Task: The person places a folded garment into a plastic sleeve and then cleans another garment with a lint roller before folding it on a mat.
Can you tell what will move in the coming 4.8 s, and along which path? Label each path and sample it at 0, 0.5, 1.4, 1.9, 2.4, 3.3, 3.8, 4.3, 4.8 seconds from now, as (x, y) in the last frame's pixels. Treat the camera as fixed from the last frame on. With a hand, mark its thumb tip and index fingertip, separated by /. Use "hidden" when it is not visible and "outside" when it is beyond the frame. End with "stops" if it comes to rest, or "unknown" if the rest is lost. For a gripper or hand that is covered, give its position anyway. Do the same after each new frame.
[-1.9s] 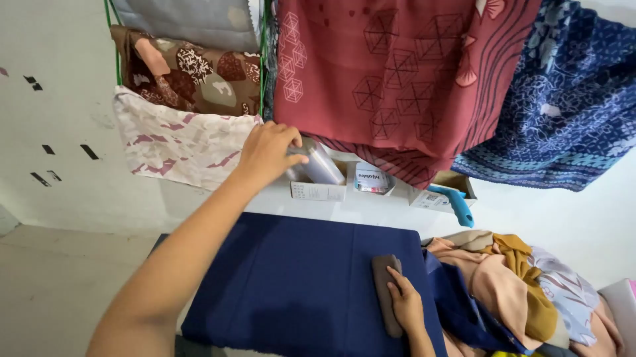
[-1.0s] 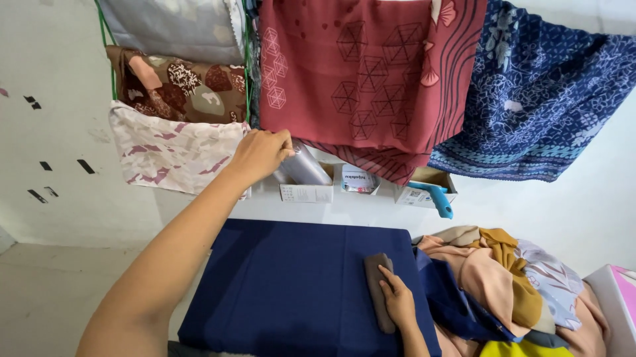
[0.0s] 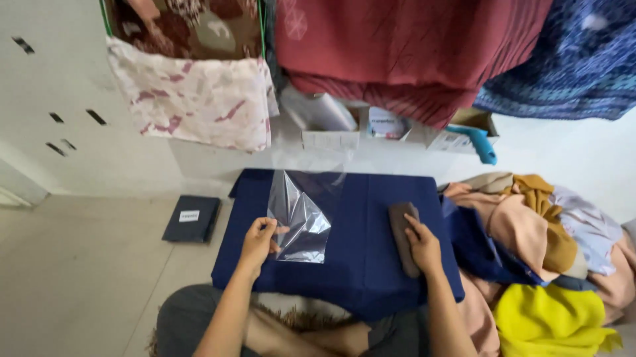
folded brown garment: (403, 238) (403, 238) (403, 238) (403, 238) (403, 238) (404, 239) (371, 256) (357, 260) (353, 250)
clear plastic sleeve: (302, 215) (287, 223) (288, 228) (279, 233) (283, 238) (300, 239) (304, 238) (302, 224) (308, 203)
left hand: (273, 222)/(274, 224) (263, 236)/(263, 235) (293, 265)/(299, 263) (300, 266)/(285, 265) (320, 243)/(321, 233) (334, 242)/(332, 241) (335, 234)/(334, 235) (339, 231)/(335, 232) (318, 218)/(316, 208)
right hand: (407, 233)/(406, 217) (405, 232)/(405, 216) (408, 233)/(408, 219) (408, 233)/(406, 218) (407, 232)/(407, 217) (407, 233)/(407, 219) (368, 249)/(358, 240) (350, 249)/(339, 244) (350, 241)/(346, 222)

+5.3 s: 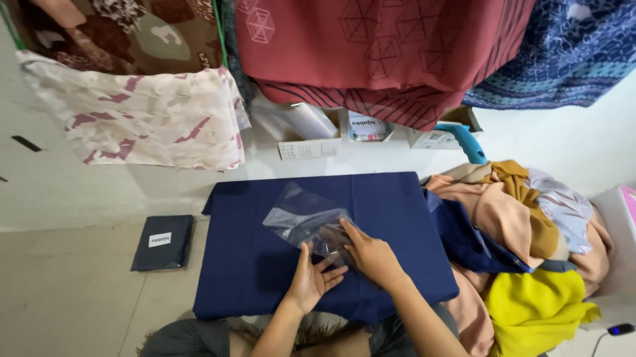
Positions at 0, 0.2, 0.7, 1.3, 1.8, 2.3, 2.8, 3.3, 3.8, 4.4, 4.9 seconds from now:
folded brown garment: (340, 248) (333, 241) (328, 243) (340, 246) (345, 252) (349, 253) (345, 248) (339, 239) (326, 235) (303, 226) (291, 212)
left hand: (301, 246)/(315, 238) (302, 248)/(321, 242) (301, 251)/(311, 250) (301, 253)/(297, 251) (301, 258)/(297, 252) (303, 261)/(293, 253) (346, 246)/(348, 223) (350, 256)/(354, 229) (348, 252)/(350, 225) (342, 249)/(344, 223) (341, 244)/(343, 219)
right hand: (349, 247)/(345, 218) (350, 248)/(340, 217) (348, 242)/(335, 216) (350, 260)/(347, 246) (327, 272)/(325, 244) (335, 279)/(319, 258) (344, 289)/(339, 256) (340, 271)/(335, 250) (337, 277)/(335, 250) (332, 258)/(324, 240) (320, 257)/(313, 235)

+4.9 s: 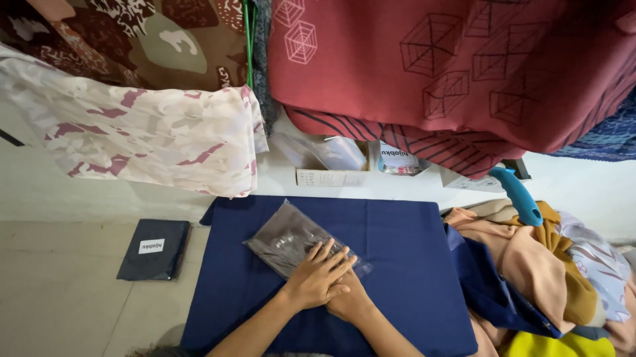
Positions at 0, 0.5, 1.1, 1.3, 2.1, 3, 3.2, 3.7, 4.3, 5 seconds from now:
folded brown garment: (295, 244) (318, 259) (335, 269) (336, 270) (337, 272) (393, 257) (384, 262) (324, 266) (336, 281) (339, 280)
clear plastic sleeve: (304, 251) (332, 264) (350, 270) (350, 272) (349, 274) (399, 246) (387, 243) (326, 248) (353, 286) (357, 283)
left hand: (350, 289)/(353, 258) (296, 248)/(293, 225) (333, 260)/(324, 235) (328, 265)/(319, 238) (326, 267)/(317, 239) (380, 219)/(382, 218) (362, 208)/(363, 204) (294, 216)/(293, 211) (393, 356)/(399, 331) (332, 275)/(323, 245)
right hand: (324, 297)/(318, 271) (364, 302)/(355, 280) (344, 265)/(355, 240) (342, 271)/(363, 246) (343, 281)/(366, 251) (416, 276)/(432, 248) (428, 237)/(422, 238) (363, 217)/(365, 212) (405, 263)/(401, 251) (342, 276)/(359, 253)

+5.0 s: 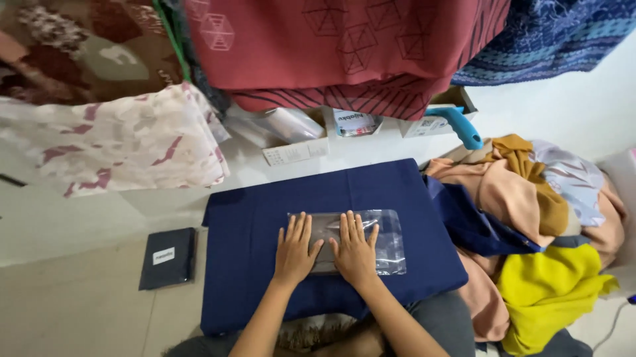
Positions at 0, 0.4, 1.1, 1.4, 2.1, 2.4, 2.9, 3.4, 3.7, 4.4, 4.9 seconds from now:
white hijabku label card: hidden hidden hidden hidden hidden (393, 175) (422, 233) (396, 233) (383, 235) (371, 234) (370, 235)
left hand: (322, 240)/(309, 216) (322, 243)/(311, 219) (325, 246)/(307, 223) (322, 242)/(305, 220) (323, 244)/(307, 222) (324, 244)/(307, 222) (321, 245)/(305, 222) (367, 253)/(360, 241) stops
right hand: (331, 239)/(343, 216) (330, 244)/(347, 218) (363, 158)/(361, 144) (361, 124)/(358, 112) (367, 119)/(364, 113) (403, 185)/(403, 176) (427, 244)/(426, 230) (409, 238)/(405, 229) (399, 239)/(393, 231) (386, 236)/(381, 228) (383, 235)/(379, 229)

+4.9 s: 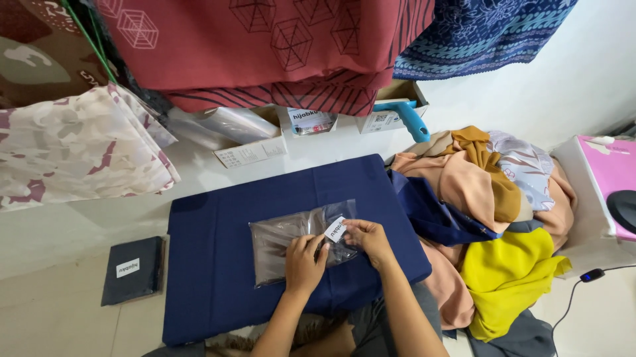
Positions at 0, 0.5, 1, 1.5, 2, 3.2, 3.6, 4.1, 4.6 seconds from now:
white hijabku label card: (336, 229) (334, 234) (335, 229) (334, 228) (332, 236) (314, 241) stops
left hand: (328, 244)/(323, 236) (333, 246)/(324, 231) (334, 255)/(324, 228) (332, 254)/(323, 226) (333, 253)/(322, 224) (332, 252)/(319, 220) (322, 258)/(308, 222) stops
right hand: (349, 229)/(345, 223) (349, 235)/(344, 227) (350, 232)/(345, 211) (339, 227)/(341, 213) (339, 234)/(338, 213) (331, 239)/(326, 237) (333, 234)/(327, 230) (327, 238)/(328, 234) (324, 241)/(325, 233)

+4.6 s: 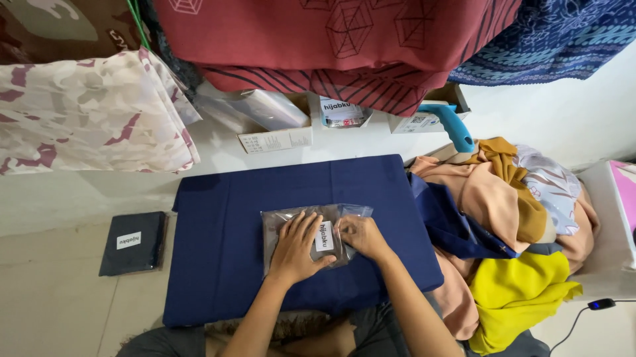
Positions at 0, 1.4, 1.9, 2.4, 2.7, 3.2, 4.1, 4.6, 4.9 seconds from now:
folded brown garment: (300, 240) (302, 241) (300, 243) (301, 246) (309, 244) (312, 243) (308, 199) (307, 210) (310, 210)
clear plastic sleeve: (316, 240) (309, 241) (315, 241) (319, 242) (325, 241) (326, 237) (314, 214) (311, 218) (313, 211)
white hijabku label card: (324, 236) (304, 240) (302, 244) (301, 245) (307, 244) (305, 242) hidden hidden hidden
left hand: (336, 259)/(321, 217) (311, 266)/(299, 222) (310, 264)/(298, 226) (308, 267)/(297, 227) (314, 235)/(304, 225) (344, 213)/(340, 210) (289, 242)/(288, 238) (285, 254)/(288, 252) (288, 241)/(288, 246)
right hand: (336, 238)/(338, 230) (337, 241)/(323, 231) (347, 240)/(337, 229) (370, 239)/(379, 224) (374, 241)/(380, 229) (375, 237)/(381, 228) (337, 229)/(330, 226) (346, 251)/(339, 248) (348, 237)/(346, 239)

